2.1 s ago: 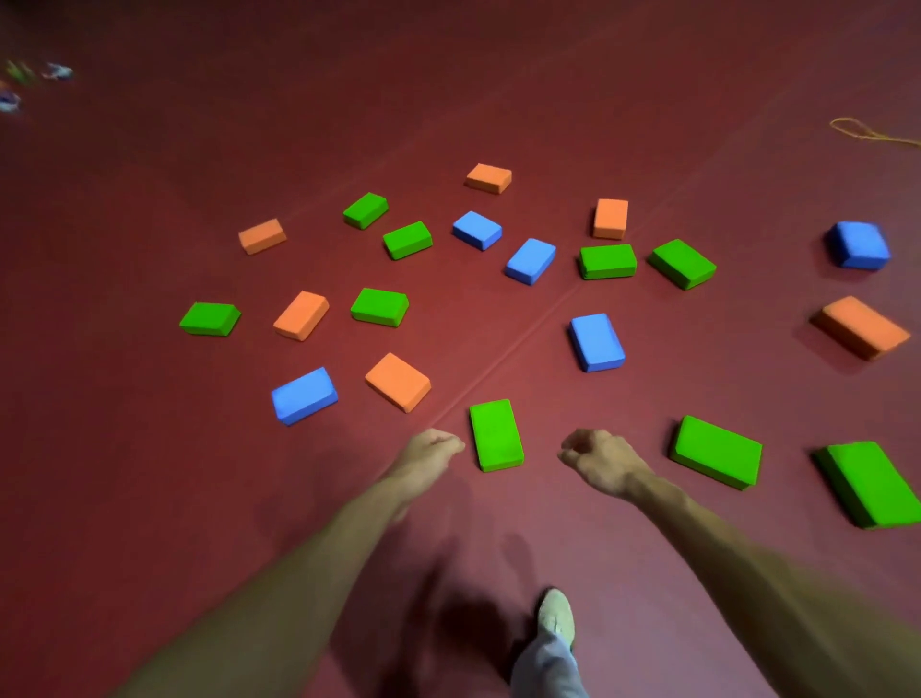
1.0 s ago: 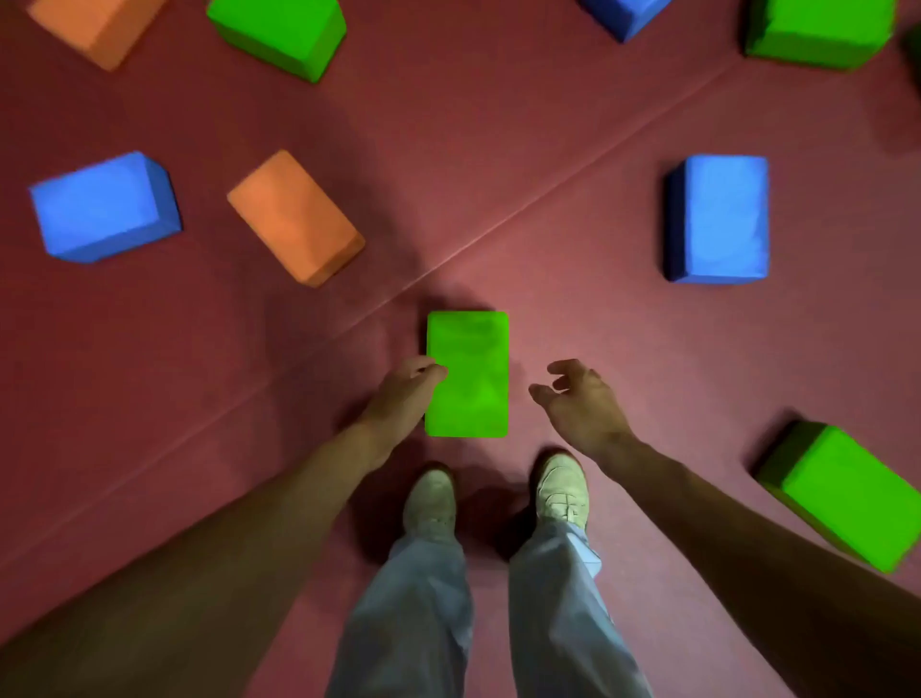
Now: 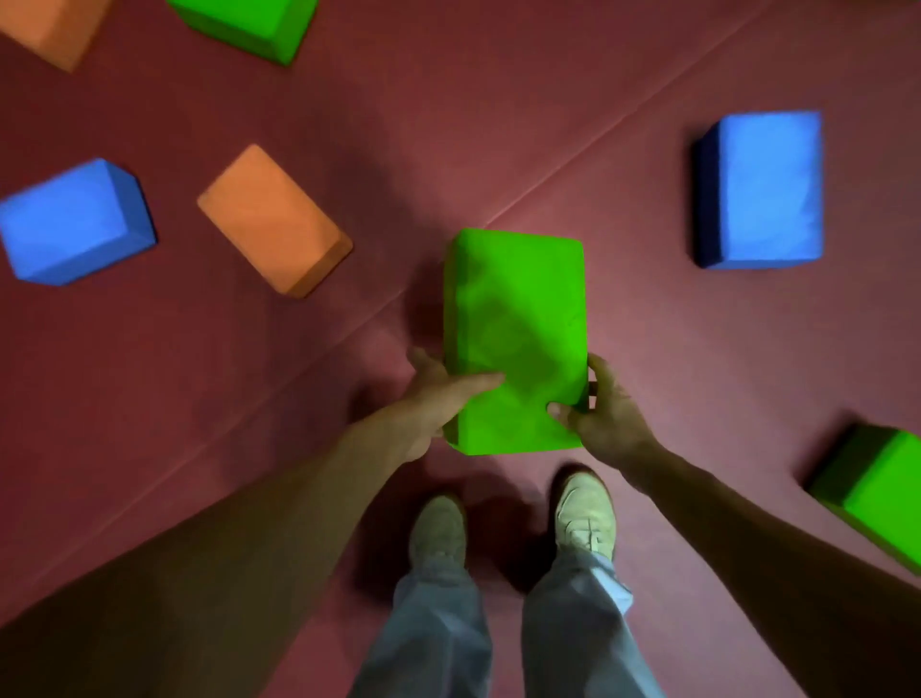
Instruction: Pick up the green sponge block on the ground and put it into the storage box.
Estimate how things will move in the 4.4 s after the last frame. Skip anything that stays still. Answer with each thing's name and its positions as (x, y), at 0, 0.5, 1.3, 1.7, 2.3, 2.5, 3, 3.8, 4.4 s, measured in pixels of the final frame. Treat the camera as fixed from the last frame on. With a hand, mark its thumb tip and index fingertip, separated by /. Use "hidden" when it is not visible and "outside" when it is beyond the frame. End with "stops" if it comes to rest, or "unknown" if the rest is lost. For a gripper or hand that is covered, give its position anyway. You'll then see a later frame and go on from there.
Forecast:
green sponge block: (517, 341) (789, 282) (889, 390) (869, 381) outside hidden hidden hidden hidden
green sponge block: (873, 489) (873, 489) (898, 511) (918, 508) outside outside hidden hidden hidden
left hand: (503, 375)/(452, 363) (809, 345)/(736, 311) (885, 436)/(839, 380) (869, 421)/(814, 370) outside unknown
right hand: (550, 411)/(574, 359) (807, 380)/(823, 336) (907, 500)/(861, 518) (916, 496)/(872, 502) outside unknown

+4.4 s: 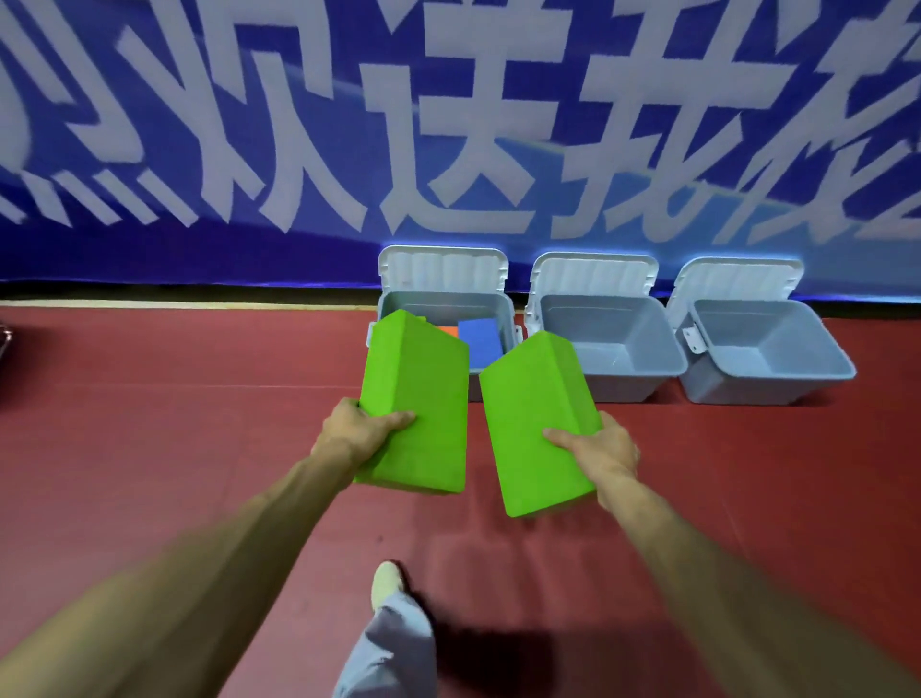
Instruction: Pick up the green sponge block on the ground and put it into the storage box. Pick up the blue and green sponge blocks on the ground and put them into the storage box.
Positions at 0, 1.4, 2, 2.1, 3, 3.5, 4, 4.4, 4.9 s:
green sponge block: (416, 403) (426, 295) (425, 295) (425, 295) (425, 295) hidden hidden hidden hidden
green sponge block: (541, 422) (476, 296) (471, 308) (471, 308) (471, 308) hidden hidden hidden hidden
left hand: (417, 411)/(379, 415) (423, 307)/(406, 315) (419, 313)/(420, 316) (422, 295)/(425, 298) (532, 242)/(537, 252) (626, 683)/outside outside unknown
right hand: (540, 431)/(572, 427) (486, 298)/(495, 304) (485, 314)/(488, 317) (482, 303)/(484, 306) (560, 281)/(554, 273) outside outside unknown

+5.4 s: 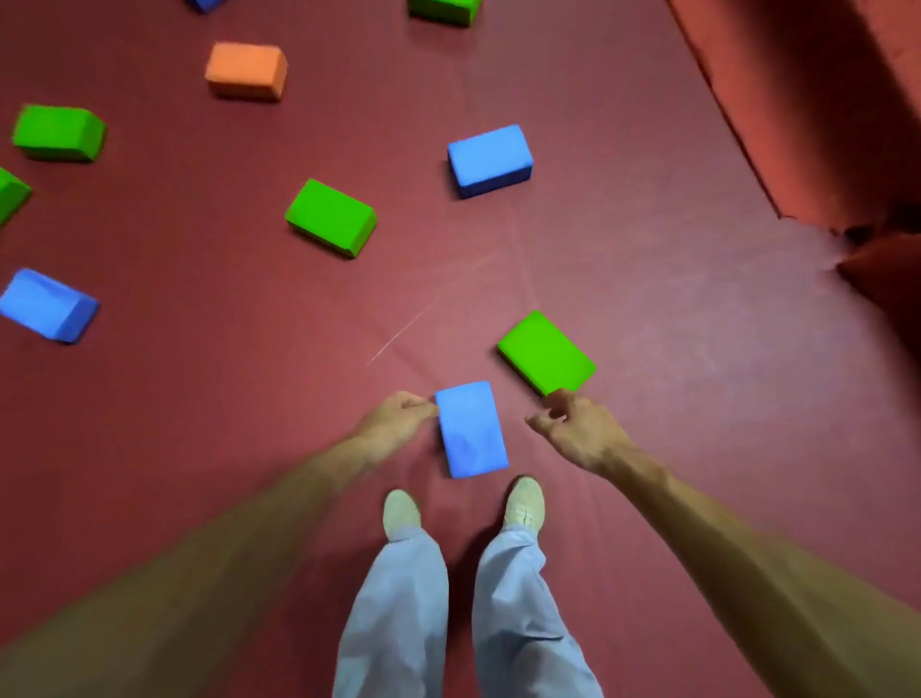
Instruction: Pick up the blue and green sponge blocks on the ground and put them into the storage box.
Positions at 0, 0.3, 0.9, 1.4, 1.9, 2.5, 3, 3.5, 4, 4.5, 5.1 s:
blue sponge block: (471, 429) (471, 429) (469, 425) (473, 383) (465, 386) (362, 380) (21, 531) outside hidden hidden hidden
green sponge block: (547, 354) (547, 354) (547, 354) (545, 353) (539, 351) (447, 314) (145, 351) outside hidden hidden hidden
left hand: (444, 410)/(433, 423) (451, 418)/(441, 425) (466, 430)/(446, 432) (486, 397)/(461, 397) (471, 404)/(455, 404) (373, 394)/(346, 405) (49, 545)/(56, 571) outside unknown
right hand: (529, 415)/(540, 406) (494, 420)/(507, 415) (482, 423)/(491, 422) (535, 379)/(557, 397) (534, 374)/(535, 382) (443, 347)/(456, 361) (135, 405)/(213, 387) outside unknown

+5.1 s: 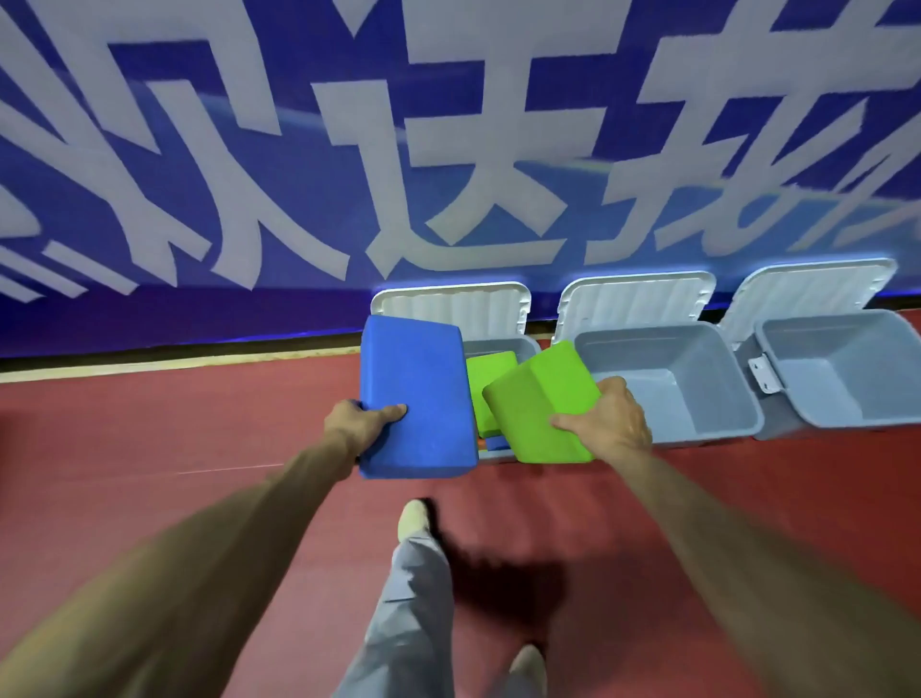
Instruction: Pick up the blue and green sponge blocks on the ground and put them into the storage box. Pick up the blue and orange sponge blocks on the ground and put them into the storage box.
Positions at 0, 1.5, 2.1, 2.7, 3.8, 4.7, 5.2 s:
blue sponge block: (416, 397) (411, 371) (411, 371) hidden hidden hidden hidden
green sponge block: (544, 404) (492, 384) stops
left hand: (406, 405)/(381, 416) (452, 346)/(455, 350) (550, 393)/(551, 399) outside outside outside outside
right hand: (545, 417)/(599, 390) (489, 367)/(490, 356) (574, 456)/(586, 466) outside unknown

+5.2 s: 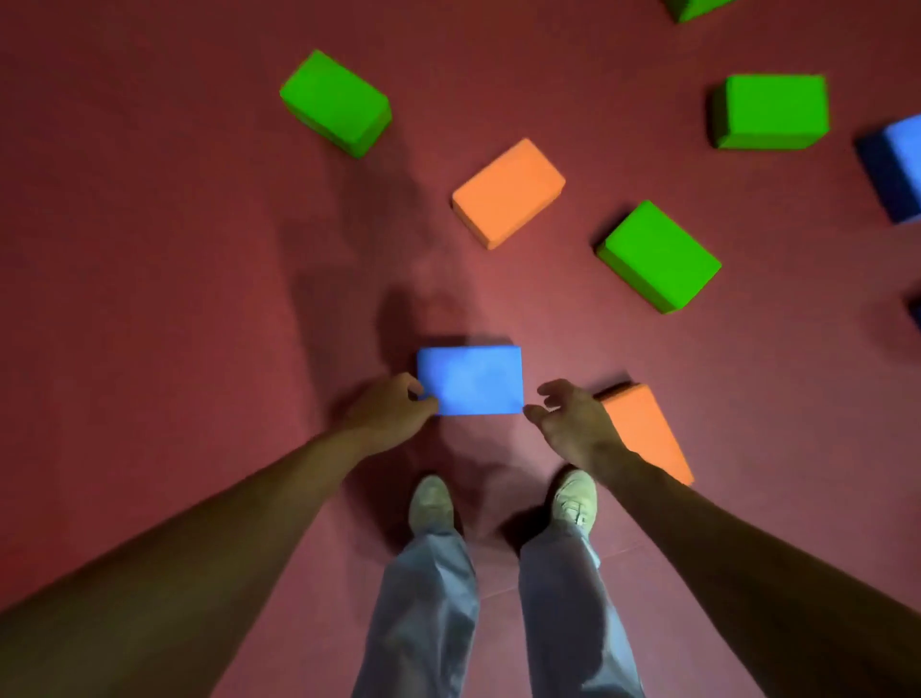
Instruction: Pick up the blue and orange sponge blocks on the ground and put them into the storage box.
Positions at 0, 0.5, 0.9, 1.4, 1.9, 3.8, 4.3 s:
blue sponge block: (471, 380) (472, 379) (496, 387) (534, 342) (533, 350) hidden hidden
orange sponge block: (648, 432) (648, 432) (648, 432) (648, 432) (650, 461) hidden hidden
left hand: (438, 403)/(425, 398) (452, 397)/(423, 387) (475, 402)/(439, 400) (559, 365)/(513, 377) (554, 373)/(516, 381) unknown
right hand: (525, 407)/(537, 391) (501, 407)/(519, 393) (530, 394)/(547, 385) (607, 411)/(628, 369) (625, 433)/(611, 392) unknown

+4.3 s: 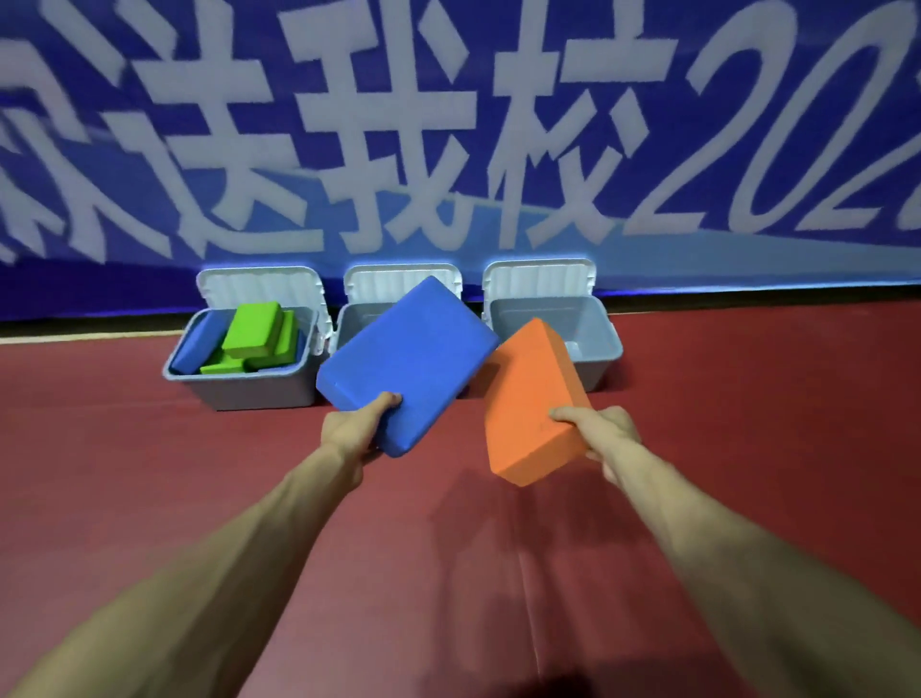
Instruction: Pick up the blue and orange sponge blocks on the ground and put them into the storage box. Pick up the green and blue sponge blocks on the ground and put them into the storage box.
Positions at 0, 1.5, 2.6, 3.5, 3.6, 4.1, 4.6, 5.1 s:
blue sponge block: (407, 364) (323, 268) (361, 349) (344, 312) (344, 312) hidden hidden hidden
orange sponge block: (534, 402) (366, 247) (384, 347) (363, 316) (363, 316) hidden hidden hidden
left hand: (402, 399)/(381, 407) (319, 253)/(293, 255) (360, 329)/(350, 330) (271, 271)/(272, 277) (250, 289)/(251, 294) (122, 568)/(124, 577) outside outside
right hand: (546, 408)/(567, 422) (373, 253)/(388, 243) (385, 347)/(390, 344) (286, 255)/(289, 259) (264, 265)/(266, 269) (148, 485)/(141, 493) outside outside

